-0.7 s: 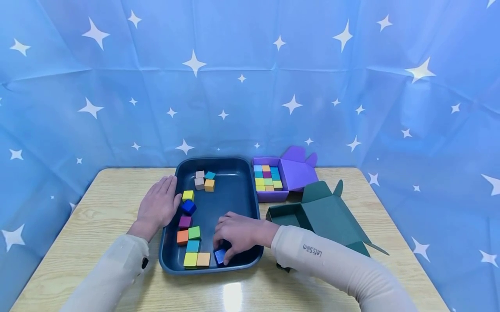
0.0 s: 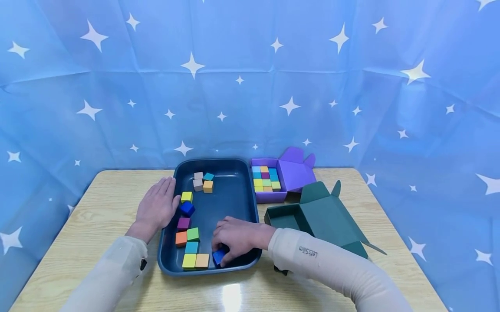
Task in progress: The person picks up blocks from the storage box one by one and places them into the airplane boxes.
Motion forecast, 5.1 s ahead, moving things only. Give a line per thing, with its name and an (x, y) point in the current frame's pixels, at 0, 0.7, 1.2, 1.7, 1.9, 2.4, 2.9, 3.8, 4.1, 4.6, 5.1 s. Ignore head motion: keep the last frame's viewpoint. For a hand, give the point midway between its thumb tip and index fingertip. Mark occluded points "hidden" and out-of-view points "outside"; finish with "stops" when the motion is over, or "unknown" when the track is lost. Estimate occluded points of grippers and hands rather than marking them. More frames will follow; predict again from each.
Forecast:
dark blue block: (220, 257) (231, 205) (268, 174) (278, 183) (277, 184) (276, 187) (276, 188) (277, 189) (277, 190) hidden hidden
right hand: (223, 260) (236, 206) (272, 174) (281, 181) (281, 184) (281, 187) (282, 187) (281, 187) (273, 182) (257, 187) (259, 186)

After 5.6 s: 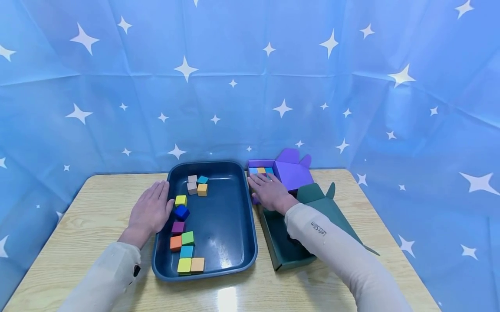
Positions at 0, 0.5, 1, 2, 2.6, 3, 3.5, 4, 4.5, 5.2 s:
purple cardboard box: (277, 179) (286, 179) (295, 179) (312, 179) (320, 179) stops

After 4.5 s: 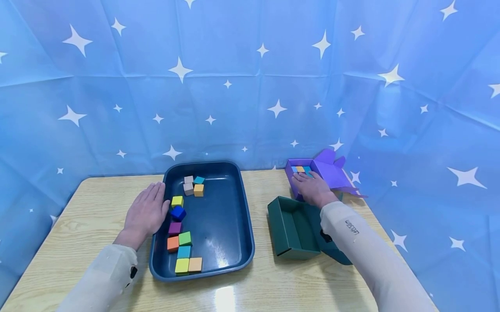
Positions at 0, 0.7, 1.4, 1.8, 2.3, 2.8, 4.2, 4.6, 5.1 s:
dark green cardboard box: (307, 225) (307, 225) (307, 225) (307, 227) (305, 226) (305, 226) (307, 226) (304, 227) (296, 228)
right hand: (303, 185) (301, 180) (290, 199) (288, 217) (278, 227) (310, 208) (349, 207) (343, 208) (330, 207)

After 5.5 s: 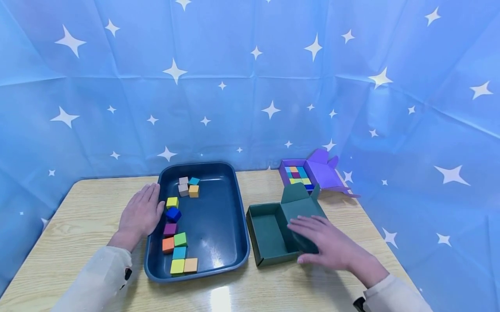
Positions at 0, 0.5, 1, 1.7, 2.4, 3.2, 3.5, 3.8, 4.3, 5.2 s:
dark green cardboard box: (290, 227) (290, 227) (285, 221) (271, 218) (269, 217) (267, 217) (265, 218) (261, 218) (256, 209) (256, 208)
dark teal storage tray: (197, 220) (197, 220) (197, 220) (179, 225) (178, 224) (178, 224) (178, 224) (175, 226) stops
right hand: (298, 242) (292, 255) (283, 247) (265, 242) (284, 248) (276, 248) (276, 248) (273, 248) (270, 235) (269, 234)

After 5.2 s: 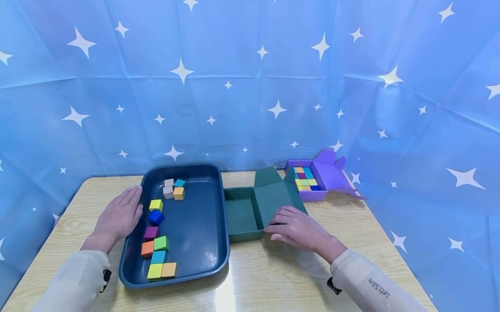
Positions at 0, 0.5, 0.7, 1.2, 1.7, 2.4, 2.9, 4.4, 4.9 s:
dark teal storage tray: (178, 224) (178, 224) (178, 224) (178, 224) (171, 223) (167, 224) stops
light orange block: (179, 193) (179, 193) (179, 193) (179, 193) (179, 193) (179, 193) (171, 194) (185, 185) (226, 182)

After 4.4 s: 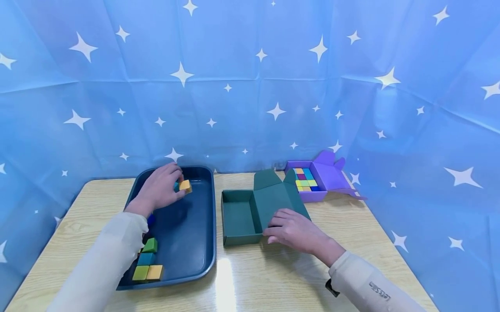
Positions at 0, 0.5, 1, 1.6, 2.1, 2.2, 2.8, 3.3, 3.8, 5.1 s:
light orange block: (185, 186) (225, 183) (235, 194) (237, 202) stops
pale wooden block: (163, 193) (163, 193) (163, 193) (163, 193) (163, 193) (163, 193) (163, 193) (163, 192) (162, 192) (172, 186)
left hand: (189, 188) (230, 183) (239, 194) (240, 203) (239, 202) (239, 201) (230, 186) (178, 183) (161, 192) (173, 190)

